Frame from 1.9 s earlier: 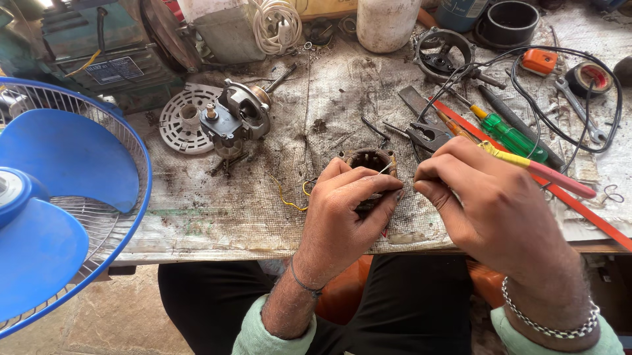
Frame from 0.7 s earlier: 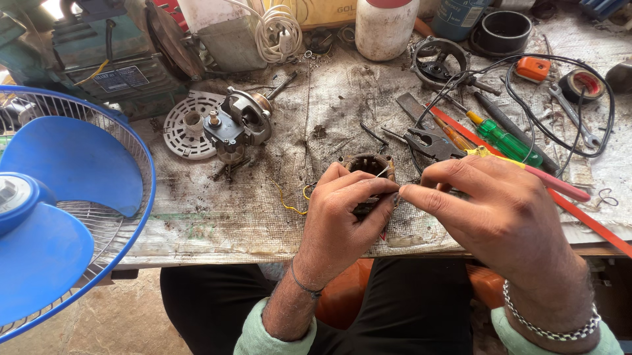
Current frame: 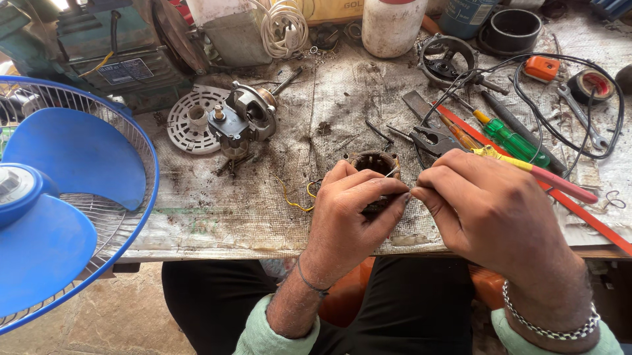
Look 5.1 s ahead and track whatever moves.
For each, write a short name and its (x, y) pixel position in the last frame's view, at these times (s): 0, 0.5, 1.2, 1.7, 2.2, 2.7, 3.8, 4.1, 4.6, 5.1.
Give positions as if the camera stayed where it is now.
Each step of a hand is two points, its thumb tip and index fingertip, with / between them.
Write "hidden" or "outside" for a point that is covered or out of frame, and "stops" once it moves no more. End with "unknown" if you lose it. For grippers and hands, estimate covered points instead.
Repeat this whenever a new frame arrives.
fan motor stator with wire leads: (373, 172) (281, 163) (375, 212) (377, 213) (380, 214) (380, 215) (381, 210) (383, 211) (398, 211) (398, 212)
left hand: (405, 202)/(403, 191) (325, 211)/(321, 196) (400, 238)/(398, 228) (404, 237)/(402, 230) (408, 237)/(406, 230) (406, 238)/(405, 231) (408, 238)/(407, 230) (409, 238)/(408, 229) (426, 237)/(422, 228) (424, 240)/(423, 230)
right hand: (413, 201)/(422, 186) (380, 169)/(379, 146) (417, 235)/(421, 221) (433, 224)/(431, 214) (425, 239)/(429, 226) (431, 226)/(432, 216) (424, 229)/(426, 220) (430, 222)/(431, 212) (452, 232)/(443, 218) (450, 216)/(454, 211)

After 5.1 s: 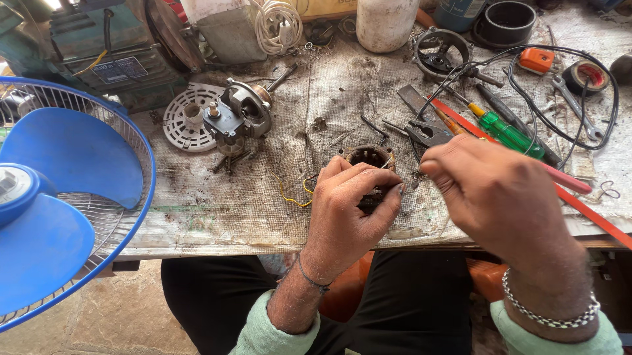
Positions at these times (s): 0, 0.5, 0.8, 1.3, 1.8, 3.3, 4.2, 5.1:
pliers with red and yellow handles: (436, 135) (436, 135) (436, 135) (436, 135) (436, 135) (436, 135) (436, 135) (483, 168)
fan motor stator with wire leads: (369, 165) (368, 169) (362, 170) (357, 166) (366, 171) (371, 168) (375, 173) (373, 183)
left hand: (399, 194)/(397, 183) (396, 196)/(394, 186) (388, 197)/(386, 187) (383, 193)/(381, 184) (392, 198)/(390, 187) (403, 195)/(401, 184) (407, 195)/(401, 184) (290, 173)/(291, 152)
right hand: (427, 167)/(432, 161) (419, 187)/(414, 174) (403, 191)/(404, 174) (411, 163)/(410, 154) (411, 190)/(412, 177) (425, 179)/(429, 160) (463, 161)/(466, 145) (474, 185)/(490, 147)

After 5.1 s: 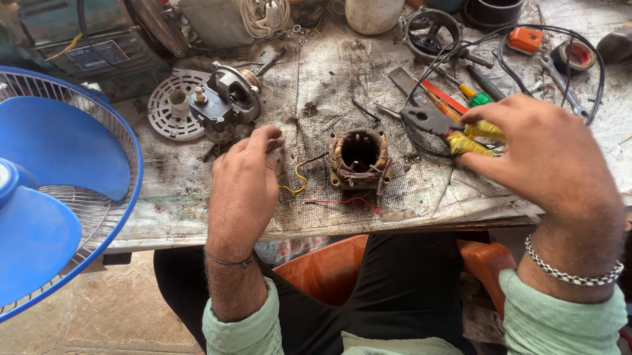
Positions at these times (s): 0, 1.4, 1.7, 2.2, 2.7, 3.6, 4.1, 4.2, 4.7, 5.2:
pliers with red and yellow handles: (466, 136) (485, 71) stops
small flat file with black and yellow handle: (390, 112) (432, 142) (371, 134) (357, 151) (352, 154) (360, 142) (354, 143) (359, 145) (350, 147) (346, 151)
fan motor stator with wire leads: (358, 160) (319, 138) (325, 143) (321, 151) (320, 152) (315, 158) stops
left hand: (273, 151)/(274, 129) (344, 154)/(335, 108) (346, 153)/(325, 89) (336, 162)/(269, 87) (337, 164)/(264, 84) (331, 174)/(267, 99) (331, 171)/(268, 97) (327, 175)/(269, 101) (329, 173)/(273, 100) (333, 171)/(281, 102)
right hand: (459, 160)/(476, 122) (447, 151)/(428, 106) (403, 185)/(393, 150) (378, 205)/(373, 163) (372, 207)/(361, 163) (380, 199)/(371, 154) (378, 204)/(364, 158) (381, 197)/(370, 155) (375, 203)/(365, 161) (373, 206)/(359, 163)

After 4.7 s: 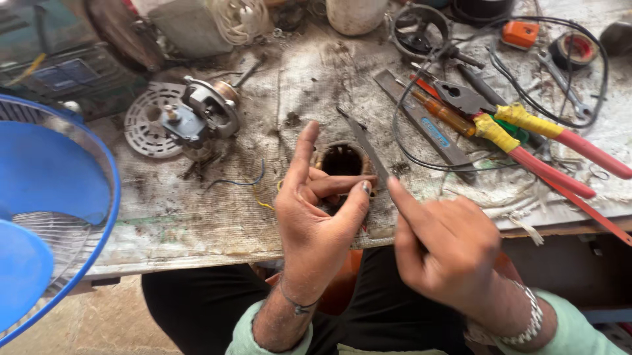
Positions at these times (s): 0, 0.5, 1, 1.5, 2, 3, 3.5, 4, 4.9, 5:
small flat file with black and yellow handle: (377, 164) (373, 167) (387, 161) (368, 163) (376, 171) (404, 156) (383, 157) (380, 155) (373, 158) (371, 155)
left hand: (362, 189)/(309, 126) (367, 188)/(317, 127) (363, 189)/(318, 126) (363, 188)/(322, 127) (362, 181)/(319, 123) (365, 177)/(328, 118) (363, 169)/(324, 113) (368, 173)/(324, 114) stops
right hand: (403, 213)/(395, 179) (401, 216)/(390, 181) (413, 207)/(403, 173) (399, 207)/(387, 175) (398, 211)/(387, 181) (422, 196)/(422, 168) (408, 198)/(400, 173) (405, 197)/(397, 173) (398, 197)/(391, 173) (394, 199)/(391, 172)

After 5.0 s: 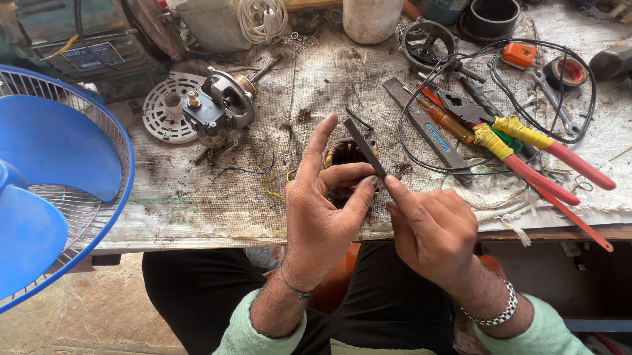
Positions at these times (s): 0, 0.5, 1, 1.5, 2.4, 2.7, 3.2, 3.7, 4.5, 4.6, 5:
small flat file with black and yellow handle: (374, 162) (380, 173) (378, 165) (378, 167) (373, 166) (372, 167) (388, 162) (381, 168) (384, 162) (388, 167) (384, 160)
right hand: (394, 205)/(393, 179) (396, 207)/(397, 186) (390, 203)/(394, 180) (389, 204)/(397, 185) (388, 203)/(391, 185) (389, 202)/(392, 183) (397, 199)/(406, 180) (395, 204)/(397, 191) (395, 199)/(399, 183) (399, 204)/(403, 189) (399, 199)/(402, 182)

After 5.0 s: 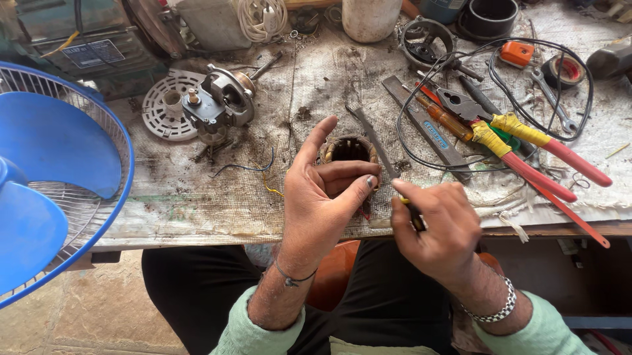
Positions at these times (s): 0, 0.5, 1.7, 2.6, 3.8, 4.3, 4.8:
small flat file with black and yellow handle: (383, 160) (383, 164) (377, 162) (388, 165) (387, 187) (417, 191) (402, 187)
left hand: (369, 179)/(332, 120) (369, 178)/(332, 117) (370, 180)/(333, 118) (376, 194)/(379, 182) (386, 196)/(382, 169) (398, 211)/(382, 166) (391, 216)/(370, 208)
right hand: (398, 198)/(401, 181) (397, 199)/(400, 186) (391, 198)/(395, 183) (413, 185)/(407, 167) (412, 193)/(400, 182) (427, 187)/(415, 178) (416, 191)/(408, 175)

